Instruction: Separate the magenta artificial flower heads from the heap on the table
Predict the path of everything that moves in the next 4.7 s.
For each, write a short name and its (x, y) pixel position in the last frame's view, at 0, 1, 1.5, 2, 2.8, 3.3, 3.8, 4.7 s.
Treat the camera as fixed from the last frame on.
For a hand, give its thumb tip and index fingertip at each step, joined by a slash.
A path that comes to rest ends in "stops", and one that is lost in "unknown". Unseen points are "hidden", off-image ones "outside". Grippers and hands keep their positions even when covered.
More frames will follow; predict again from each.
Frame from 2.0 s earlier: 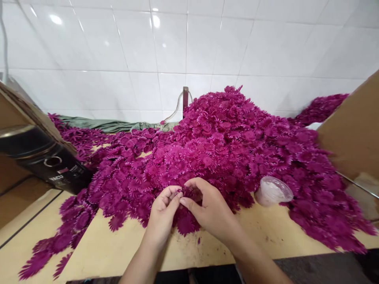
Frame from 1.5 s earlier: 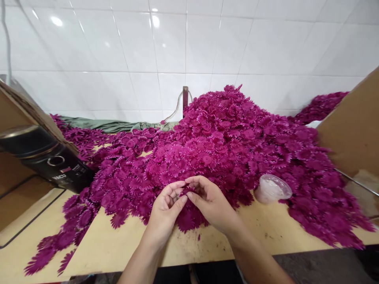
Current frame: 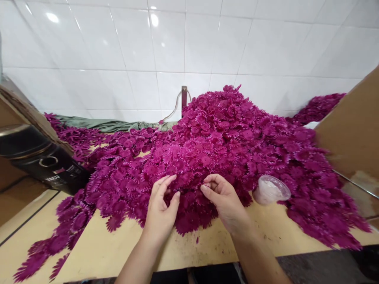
small stack of magenta flower heads: (205, 187) (189, 191) (206, 195) (198, 197) (205, 204) (203, 200) (199, 200) (194, 205)
right hand: (200, 186)/(206, 183) (188, 204)/(190, 195) (201, 195)/(205, 191) (199, 194)/(204, 193) (207, 204)/(209, 191) (208, 203)/(211, 192) (203, 202)/(203, 201) (216, 190)/(215, 180)

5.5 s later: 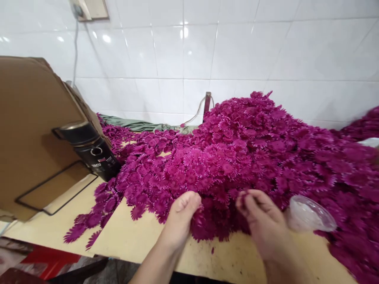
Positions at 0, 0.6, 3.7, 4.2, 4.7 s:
handful of magenta flower heads: (212, 221) (205, 217) (251, 66) hidden hidden
left hand: (201, 196)/(193, 213) (195, 211)/(205, 205) unknown
right hand: (242, 200)/(241, 200) (200, 230)/(208, 188) (245, 76)/(255, 67) (234, 104)/(240, 102) (257, 80)/(267, 81)

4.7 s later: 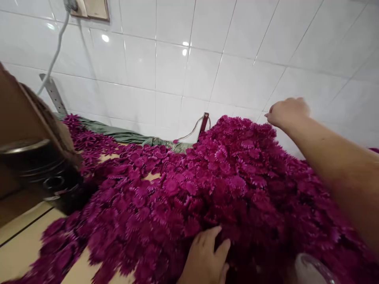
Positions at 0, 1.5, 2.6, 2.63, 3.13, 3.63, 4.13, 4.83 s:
bunch of magenta flower heads: hidden (216, 249) (213, 223) (214, 222) (228, 239) (230, 223) (231, 212) (273, 163)
left hand: (222, 269)/(230, 246) (200, 274)/(208, 236) (192, 209)/(197, 203) (193, 205)/(197, 200) (217, 225)/(217, 209) (234, 224)/(238, 222) (225, 216)/(221, 200) (200, 223)/(204, 218)
right hand: (259, 115)/(268, 118) (206, 269)/(221, 224) (232, 240)/(226, 229) (234, 240)/(228, 230) (229, 266)/(242, 227) (213, 231)/(227, 205) (228, 214)/(226, 211) (277, 164)/(278, 164)

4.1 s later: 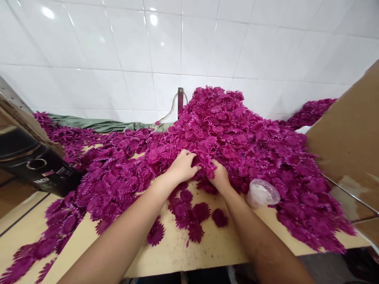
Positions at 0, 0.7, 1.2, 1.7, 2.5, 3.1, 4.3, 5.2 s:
bunch of magenta flower heads: (207, 166) (232, 117) hidden hidden hidden hidden hidden hidden
small stack of magenta flower heads: hidden hidden hidden hidden hidden (178, 170) (172, 171) (183, 177)
left hand: (200, 167)/(198, 158) (180, 176)/(184, 173) (181, 176)/(185, 176) (176, 189)/(183, 182) (172, 180)/(177, 167) (169, 171)/(172, 161) (174, 174)/(174, 159) (183, 177)/(179, 182)
right hand: (205, 168)/(204, 167) (235, 117)/(235, 116) unknown

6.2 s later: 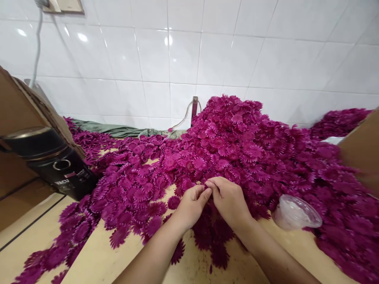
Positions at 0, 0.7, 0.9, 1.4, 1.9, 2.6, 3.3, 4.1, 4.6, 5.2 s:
small stack of magenta flower heads: (207, 189) (204, 189) (208, 186) (204, 186) (210, 189) (209, 189) (205, 185) (207, 189) (203, 188) (192, 179)
left hand: (215, 188)/(209, 198) (209, 183)/(204, 196) (212, 187)/(206, 196) (209, 184)/(203, 192) (215, 194)/(210, 202) (213, 186)/(210, 195) (212, 189)/(211, 193) (209, 188)/(210, 191) (208, 186)/(205, 195) (195, 178)/(192, 184)
right hand: (210, 183)/(204, 188) (203, 195)/(200, 191) (212, 181)/(208, 187) (215, 181)/(210, 172) (228, 174)/(223, 176) (207, 195)/(208, 184) (208, 177)/(205, 188) (224, 171)/(225, 178) (206, 193)/(201, 184) (236, 169)/(237, 168)

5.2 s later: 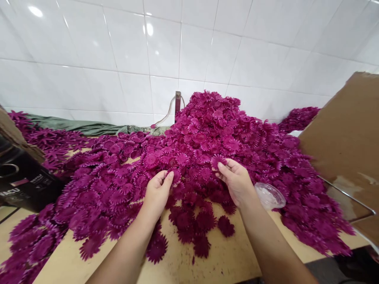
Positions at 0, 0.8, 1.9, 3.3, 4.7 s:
small stack of magenta flower heads: (174, 175) (188, 181) (187, 179) (183, 184) (190, 186)
left hand: (177, 173)/(174, 180) (194, 185)/(192, 179) (187, 180)/(185, 175) (186, 178)/(186, 175) (198, 188)/(194, 182)
right hand: (216, 162)/(217, 161) (190, 173)/(201, 186) (202, 171)/(206, 170) (179, 193)/(182, 183) (212, 166)/(204, 161)

